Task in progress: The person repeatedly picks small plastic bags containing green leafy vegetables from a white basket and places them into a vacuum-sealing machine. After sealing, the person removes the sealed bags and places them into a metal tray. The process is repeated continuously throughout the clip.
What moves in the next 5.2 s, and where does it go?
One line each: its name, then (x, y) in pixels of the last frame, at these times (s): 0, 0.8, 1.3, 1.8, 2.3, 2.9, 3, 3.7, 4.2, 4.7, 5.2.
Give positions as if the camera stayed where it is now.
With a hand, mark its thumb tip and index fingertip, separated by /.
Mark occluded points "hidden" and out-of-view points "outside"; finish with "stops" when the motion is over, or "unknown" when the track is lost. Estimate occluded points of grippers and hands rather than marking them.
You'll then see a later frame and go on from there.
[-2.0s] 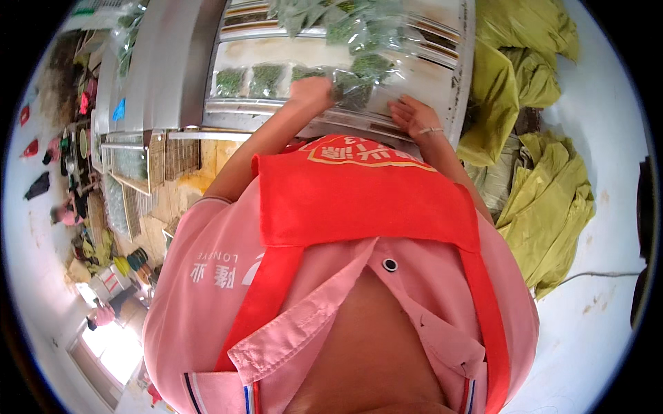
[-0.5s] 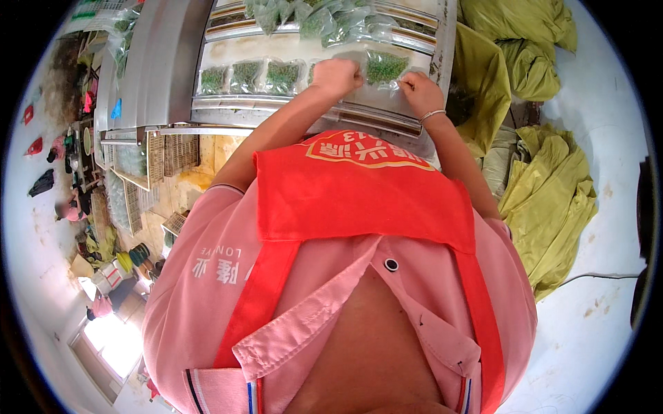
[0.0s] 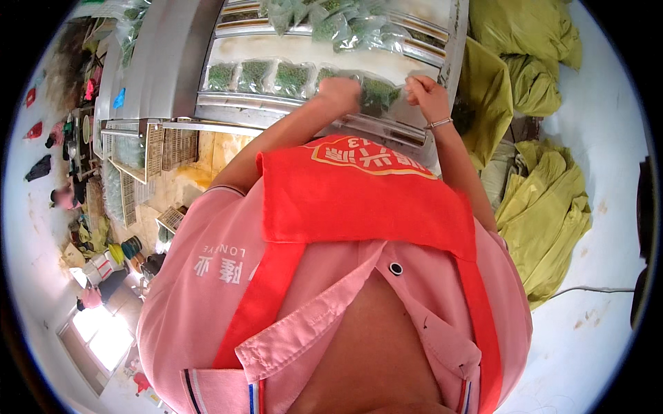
small clear bag of greens: hidden (393, 78) (399, 102) (399, 85) (402, 96) (409, 102) stops
small clear bag of greens: hidden hidden hidden hidden hidden hidden hidden (347, 27) (395, 69) (411, 77) (412, 77)
left hand: (352, 109)/(348, 100) (385, 57)/(388, 82) (396, 87)/(394, 93) (379, 104)/(377, 104) (384, 133)/(383, 122) (371, 113)/(370, 102) (363, 109)/(361, 102) (338, 38)/(330, 33) (378, 56)/(376, 53) (395, 61)/(391, 48) (404, 93)/(413, 63)
right hand: (408, 79)/(406, 82) (426, 84)/(425, 78) (434, 103)/(431, 97) (413, 113)/(417, 116) (412, 123)/(419, 119) (416, 136)/(417, 127) (409, 140)/(409, 131) (407, 121)/(407, 115) (417, 71)/(415, 68) (429, 70)/(433, 73) (436, 60)/(434, 50)

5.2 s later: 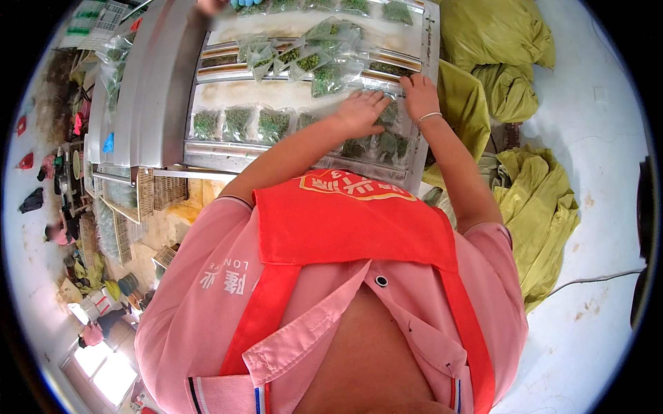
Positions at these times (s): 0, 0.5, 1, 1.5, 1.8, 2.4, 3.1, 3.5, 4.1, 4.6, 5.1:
small clear bag of greens: (329, 79) (329, 79) (331, 72) (355, 103) (341, 100) (321, 121) (341, 94) stops
small clear bag of greens: hidden hidden hidden hidden hidden hidden (309, 58) (306, 98) (271, 99) (282, 91) (310, 86)
small clear bag of greens: hidden hidden hidden hidden hidden hidden hidden hidden hidden (264, 72) (252, 100)
left hand: (381, 129)/(387, 98) (378, 125)/(387, 101) (351, 103)/(346, 92) (343, 95)/(337, 94) (328, 88)/(329, 86) (305, 107)/(297, 96) (313, 84)/(308, 77) (298, 96)/(294, 92) (254, 107)/(251, 104) (266, 94)/(261, 84) (238, 77)/(236, 73)
right hand: (409, 91)/(406, 81) (407, 85)/(406, 77) (408, 77)/(410, 76) (377, 90)/(376, 85) (372, 94)/(369, 92) (348, 101)/(351, 102) (370, 77)/(375, 75) (333, 93)/(332, 79) (309, 81)/(309, 72) (313, 86)/(316, 86) (331, 86)/(333, 87)

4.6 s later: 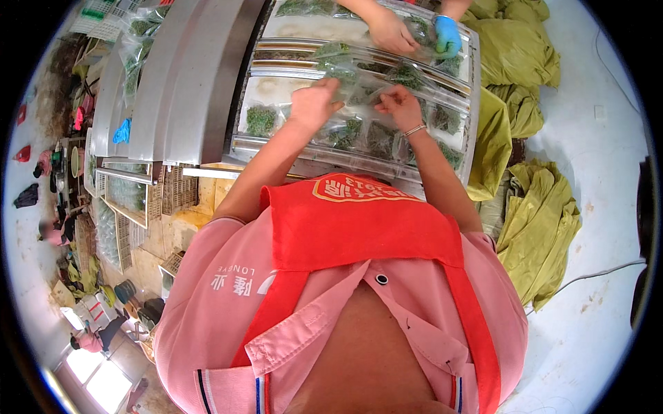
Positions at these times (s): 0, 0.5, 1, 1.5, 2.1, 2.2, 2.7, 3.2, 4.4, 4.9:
small clear bag of greens: (360, 97) (388, 97) (371, 120) (352, 125) (382, 101) stops
small clear bag of greens: (338, 75) (328, 101) (323, 121) (309, 121) (308, 115) (305, 110) (323, 99) (323, 112) hidden (347, 94)
small clear bag of greens: hidden hidden (339, 59) (339, 59) (339, 59) (339, 59) (339, 59) (339, 59) (299, 102) (290, 99)
left hand: (338, 97)/(333, 87) (315, 75)/(313, 70) (353, 99)/(349, 94) (325, 107)/(319, 101) (307, 94)/(304, 91) (307, 92)/(304, 86) (317, 78)/(316, 75) (299, 91)/(292, 88) (283, 87)/(287, 82) (270, 87)/(263, 82)
right hand: (381, 97)/(382, 97) (401, 99)/(401, 101) (392, 108)/(394, 108) (366, 108)/(366, 110) (401, 85)/(403, 79) (399, 88)/(401, 81) (351, 105)/(350, 101) (339, 94)/(344, 91) (323, 94)/(322, 96) (310, 85)/(310, 84)

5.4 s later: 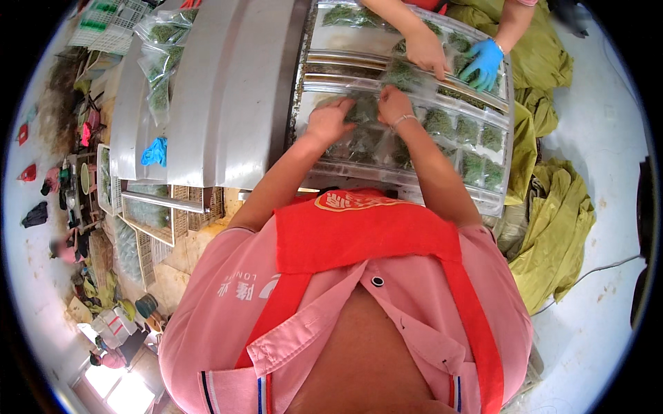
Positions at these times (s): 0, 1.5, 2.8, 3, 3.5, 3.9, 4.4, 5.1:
small clear bag of greens: (363, 108) (355, 113) (345, 106) (346, 106) (364, 106) stops
left hand: (354, 125)/(353, 101) (335, 92)/(335, 94) (329, 112)/(333, 93) (332, 101)/(336, 83) (333, 100)/(335, 88) (344, 96)/(343, 80) (363, 86)/(362, 81) (220, 67)/(212, 65)
right hand: (379, 97)/(384, 98) (369, 101)/(374, 102) (349, 78)/(349, 74) (355, 87)/(355, 84) (411, 103)/(409, 96) (410, 95)/(410, 88) (413, 94)/(414, 86) (442, 107)/(452, 90)

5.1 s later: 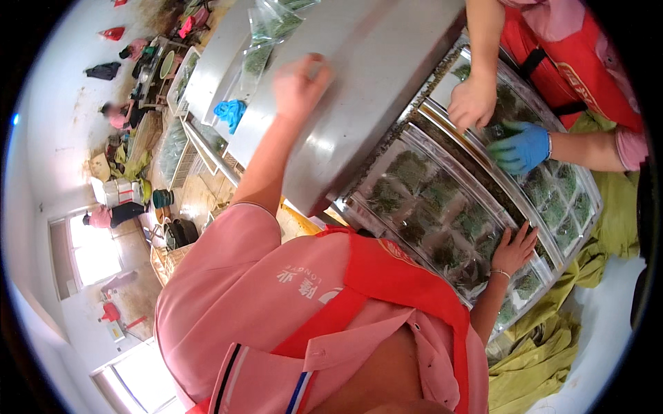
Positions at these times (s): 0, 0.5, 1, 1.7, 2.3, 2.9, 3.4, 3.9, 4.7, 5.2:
small clear bag of greens: (255, 60) (252, 59) (413, 112) (467, 188) (466, 88) (466, 105) (466, 107) (466, 107) hidden hidden
steel vacuum sealer lid: (316, 88) (316, 88) (316, 88) (316, 88) (316, 88) (316, 88) (316, 88) (321, 52) (409, 69) (496, 205)
left hand: (325, 71)/(318, 64) (242, 79)/(234, 76) (381, 95)/(385, 87) (451, 177)/(450, 177) (443, 81)/(442, 79) (445, 107)/(443, 95) (287, 137)/(282, 124) (202, 131)/(200, 132) (194, 189)/(178, 193) (377, 293)/(380, 284)
right hand: (510, 228)/(529, 219) (509, 228)/(528, 221) (485, 215)/(482, 207) (473, 206)/(470, 211) (478, 109)/(477, 105) (457, 140)/(461, 135) (428, 214)/(428, 208) (349, 222)/(352, 214) (274, 326)/(255, 325) (436, 339)/(447, 340)

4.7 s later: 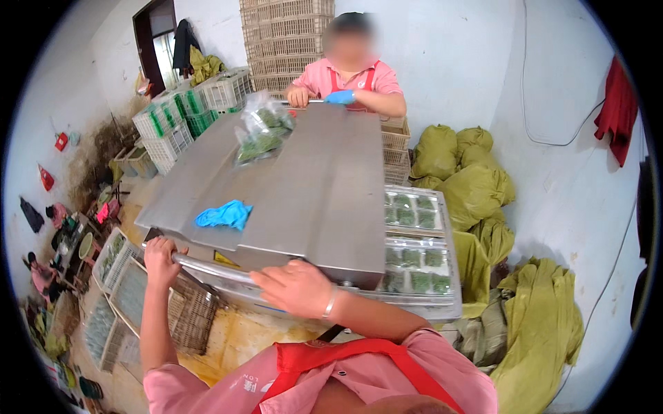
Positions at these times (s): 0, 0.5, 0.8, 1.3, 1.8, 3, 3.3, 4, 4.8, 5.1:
steel vacuum sealer lid: (285, 181) (369, 241) (374, 251) (364, 227) stops
bunch of vacuum-sealed bags of greens: hidden (214, 246) (214, 246) (214, 246) (214, 246) (217, 248) (204, 240) (173, 234) stops
left hand: (184, 253)/(171, 255) (336, 329)/(334, 322) (341, 329)/(336, 324) (306, 350)/(306, 343) (201, 330)/(201, 327) (189, 253)/(182, 232) (179, 241)/(170, 227) (140, 243)/(144, 246) (154, 287)/(157, 288) (149, 303)/(151, 304)
right hand: (267, 296)/(255, 273) (412, 331)/(420, 323) (414, 331)/(422, 325) (262, 318)/(254, 311) (269, 239)/(267, 233) (253, 275)/(256, 241) (213, 259)/(218, 230) (176, 220)/(178, 216) (216, 218)/(218, 217) (178, 239)/(179, 237)

